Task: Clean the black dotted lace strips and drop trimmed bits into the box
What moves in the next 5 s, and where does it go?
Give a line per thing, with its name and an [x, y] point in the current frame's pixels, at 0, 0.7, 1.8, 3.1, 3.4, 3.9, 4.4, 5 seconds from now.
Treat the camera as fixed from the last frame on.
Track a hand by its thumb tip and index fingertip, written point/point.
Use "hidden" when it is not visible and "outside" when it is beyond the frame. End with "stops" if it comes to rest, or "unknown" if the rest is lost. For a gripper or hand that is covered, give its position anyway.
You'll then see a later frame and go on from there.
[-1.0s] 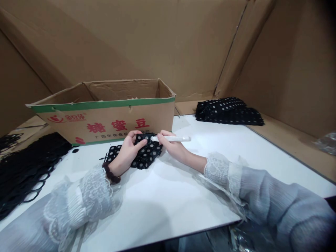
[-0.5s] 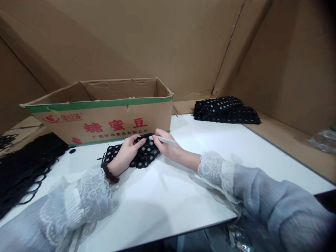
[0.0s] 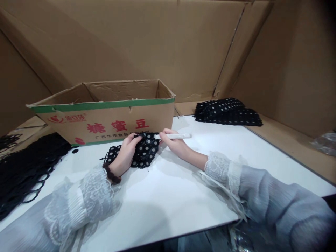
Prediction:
black dotted lace strip: [143, 150] [143, 154] [141, 154] [141, 154] [142, 155] [141, 153] [130, 151] [137, 136]
white pen-shaped trimming tool: [173, 136] [169, 142] [173, 138] [173, 138] [170, 140] [165, 145] [179, 147] hidden
left hand: [143, 136]/[143, 136] [151, 141]/[151, 140] [147, 138]/[148, 139] [147, 139]/[148, 140] [148, 140]/[149, 141] [148, 140]/[149, 140] [140, 128]/[142, 129] [131, 83]/[134, 82]
right hand: [160, 133]/[163, 142] [157, 137]/[163, 142] [158, 134]/[164, 142] [157, 133]/[161, 142] [155, 137]/[158, 144] [155, 137]/[156, 140] [177, 141]/[170, 140] [128, 89]/[139, 95]

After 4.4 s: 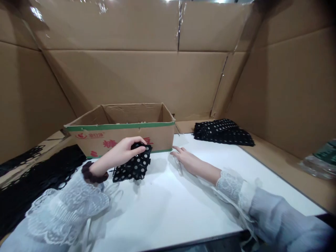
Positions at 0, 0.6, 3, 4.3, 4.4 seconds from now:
black dotted lace strip: [134, 165] [142, 151] [135, 186] hidden hidden
white pen-shaped trimming tool: [178, 163] hidden [178, 155] stops
left hand: [147, 147]/[148, 146] [144, 118]/[146, 115] unknown
right hand: [177, 157]/[171, 156] [142, 122]/[149, 123] unknown

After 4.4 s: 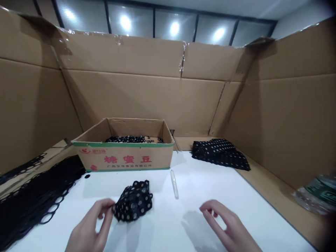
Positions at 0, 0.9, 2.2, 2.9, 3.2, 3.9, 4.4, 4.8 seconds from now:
right hand: [203, 213]/[200, 216] [159, 186]/[161, 194] [163, 189]/[159, 184] [161, 183]/[155, 181] [161, 184]/[155, 175] [161, 186]/[154, 185] [163, 189]/[155, 178] [163, 188]/[159, 188]

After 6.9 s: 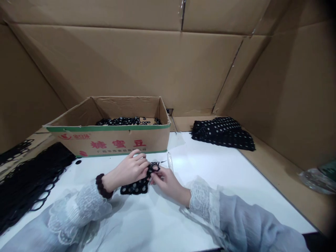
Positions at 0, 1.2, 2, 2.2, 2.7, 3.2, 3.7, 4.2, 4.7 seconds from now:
black dotted lace strip: [140, 182] [141, 179] [146, 176] [146, 177] [141, 179] [141, 179] [142, 181] [144, 178] [143, 181]
right hand: [150, 175]/[151, 178] [154, 170]/[152, 172] [154, 170]/[154, 169] [155, 168]/[153, 168] [154, 169]/[152, 172] [152, 170]/[152, 172] [153, 169]/[153, 172] [153, 168]/[156, 170] [154, 167]/[155, 171]

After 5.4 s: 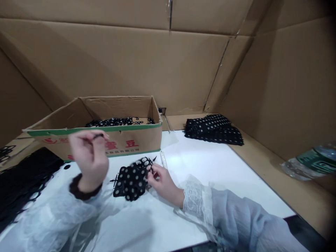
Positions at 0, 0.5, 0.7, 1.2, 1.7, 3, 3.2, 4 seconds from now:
black dotted lace strip: [133, 179] [137, 179] [138, 179] [138, 180] [140, 178] [141, 181] [141, 183] [141, 187]
left hand: [109, 139]/[105, 136] [138, 165]/[140, 158] [142, 173]/[145, 165] [142, 172]/[144, 169] [137, 169]/[139, 169] [135, 170]/[142, 165] [134, 173]/[144, 169] [136, 172]/[143, 168]
right hand: [147, 173]/[149, 179] [151, 165]/[151, 172] [148, 167]/[152, 170] [147, 167]/[147, 170] [148, 164]/[150, 171] [150, 167]/[146, 168] [148, 166]/[148, 171] [142, 173]/[144, 177]

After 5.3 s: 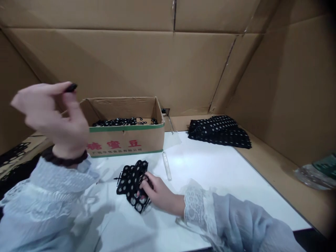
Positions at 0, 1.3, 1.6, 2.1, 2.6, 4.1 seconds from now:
black dotted lace strip: [134, 184] [135, 180] [144, 177] [134, 179] [143, 177] [140, 179]
left hand: [75, 94]/[70, 83] [112, 117]/[111, 110] [144, 181]/[145, 174] [115, 138]/[118, 141] [143, 175]/[143, 168] [138, 176]/[143, 169]
right hand: [142, 183]/[144, 187] [150, 170]/[149, 174] [149, 168]/[149, 170] [142, 176]/[142, 181] [148, 169]/[148, 174] [149, 167]/[147, 177]

